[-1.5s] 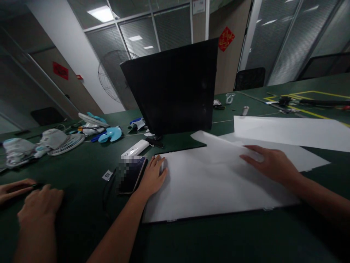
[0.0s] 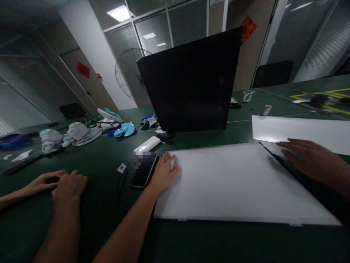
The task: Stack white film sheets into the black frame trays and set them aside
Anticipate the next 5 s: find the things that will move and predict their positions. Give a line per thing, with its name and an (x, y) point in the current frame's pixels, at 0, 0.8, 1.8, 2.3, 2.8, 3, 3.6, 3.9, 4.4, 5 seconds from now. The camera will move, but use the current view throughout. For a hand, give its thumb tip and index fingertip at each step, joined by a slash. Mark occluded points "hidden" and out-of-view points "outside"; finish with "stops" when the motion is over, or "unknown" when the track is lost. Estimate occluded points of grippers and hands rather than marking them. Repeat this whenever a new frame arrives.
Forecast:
glossy opaque white sheet: (304, 131) hidden (320, 140) (319, 139) (288, 150) (269, 161) (240, 164) (237, 165) (232, 176) (228, 185)
left hand: (178, 167)/(175, 157) (179, 168)/(175, 157) (184, 172)/(181, 158) (183, 171)/(180, 158) (183, 170)/(179, 158) (182, 169)/(179, 158) (184, 172)/(181, 158) (184, 173)/(181, 158) (180, 167)/(175, 155) (177, 167)/(175, 157)

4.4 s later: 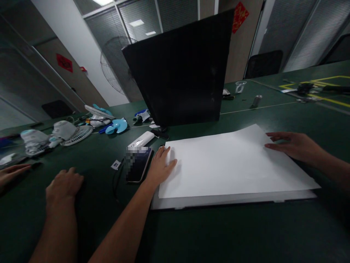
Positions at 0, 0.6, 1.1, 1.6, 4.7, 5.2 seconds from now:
glossy opaque white sheet: (224, 165) (220, 174) (218, 173) (218, 172) hidden hidden
left hand: (174, 160)/(170, 149) (172, 160)/(170, 151) (171, 159)/(170, 151) (172, 159)/(170, 150) (175, 161)/(177, 150) (176, 160)/(176, 151)
right hand: (265, 145)/(266, 138) (263, 149)/(261, 138) (258, 146)/(259, 140) (243, 219)/(217, 183) unknown

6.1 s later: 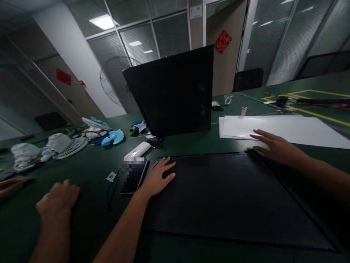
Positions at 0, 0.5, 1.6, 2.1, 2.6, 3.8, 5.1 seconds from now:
black frame tray: (219, 194) (209, 180) (229, 227) stops
glossy opaque white sheet: (279, 129) (287, 130) (285, 134) (298, 134) hidden (235, 157) (220, 190)
translucent film sheet with tabs: hidden hidden hidden (228, 126) (228, 126) (228, 126) (279, 132)
left hand: (174, 174)/(176, 163) (171, 167)/(171, 160) (174, 173)/(175, 163) (176, 174)/(178, 164) (176, 174)/(177, 164) (175, 170)/(176, 162) (171, 170)/(173, 163)
right hand: (256, 149)/(251, 138) (272, 139)/(275, 134) (268, 142)/(269, 137) (272, 141)/(277, 134) unknown

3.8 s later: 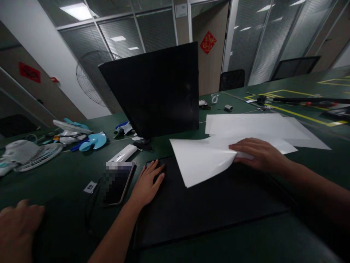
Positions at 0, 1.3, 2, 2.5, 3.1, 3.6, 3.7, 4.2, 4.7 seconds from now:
glossy opaque white sheet: (221, 156) (208, 190) (206, 188) (206, 188) (206, 188) hidden hidden hidden hidden
translucent film sheet with tabs: (260, 129) (260, 129) (261, 129) (256, 150) (218, 181) (211, 186) (210, 186) stops
translucent film sheet with tabs: hidden hidden hidden (251, 126) (251, 126) (251, 126) (251, 126) (251, 126) (257, 131)
left hand: (163, 174)/(164, 165) (159, 174)/(161, 166) (161, 175)/(161, 166) (161, 175)/(160, 164) (162, 176)/(158, 163) (157, 174)/(156, 161) (159, 173)/(156, 161) (156, 174)/(159, 166) (158, 173)/(158, 165)
right hand: (237, 160)/(230, 149) (248, 142)/(246, 134) (262, 135)/(260, 133) (245, 155)/(239, 151) (237, 210)/(217, 192) (241, 157)/(233, 154) (240, 157)/(231, 154) (251, 142)/(250, 134) (251, 140)/(254, 136)

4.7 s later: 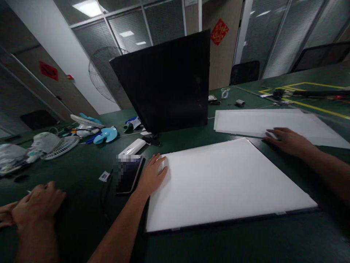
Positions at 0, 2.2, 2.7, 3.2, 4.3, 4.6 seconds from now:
translucent film sheet with tabs: (273, 126) (220, 172) (219, 183) (219, 186) (218, 180) (220, 179)
right hand: (265, 137)/(268, 132) (250, 157)/(240, 151) (247, 162)/(235, 149) (247, 165)/(236, 153) (245, 226)/(215, 195) (246, 226)/(215, 193)

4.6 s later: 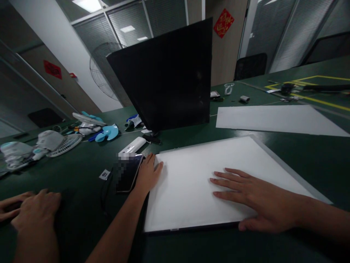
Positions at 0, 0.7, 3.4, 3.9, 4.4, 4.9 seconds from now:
translucent film sheet with tabs: (220, 181) (217, 185) (197, 206) hidden hidden hidden
translucent film sheet with tabs: (273, 118) (273, 118) (223, 169) (222, 177) (216, 183) (216, 184)
left hand: (161, 162)/(156, 155) (163, 163)/(156, 155) (157, 165)/(159, 156) (152, 161)/(158, 154) (159, 162)/(157, 154) (159, 163)/(159, 153)
right hand: (248, 232)/(215, 196) (249, 159)/(239, 145) (247, 193)/(231, 184) (245, 180)/(229, 161) (245, 189)/(227, 170) (247, 188)/(227, 172)

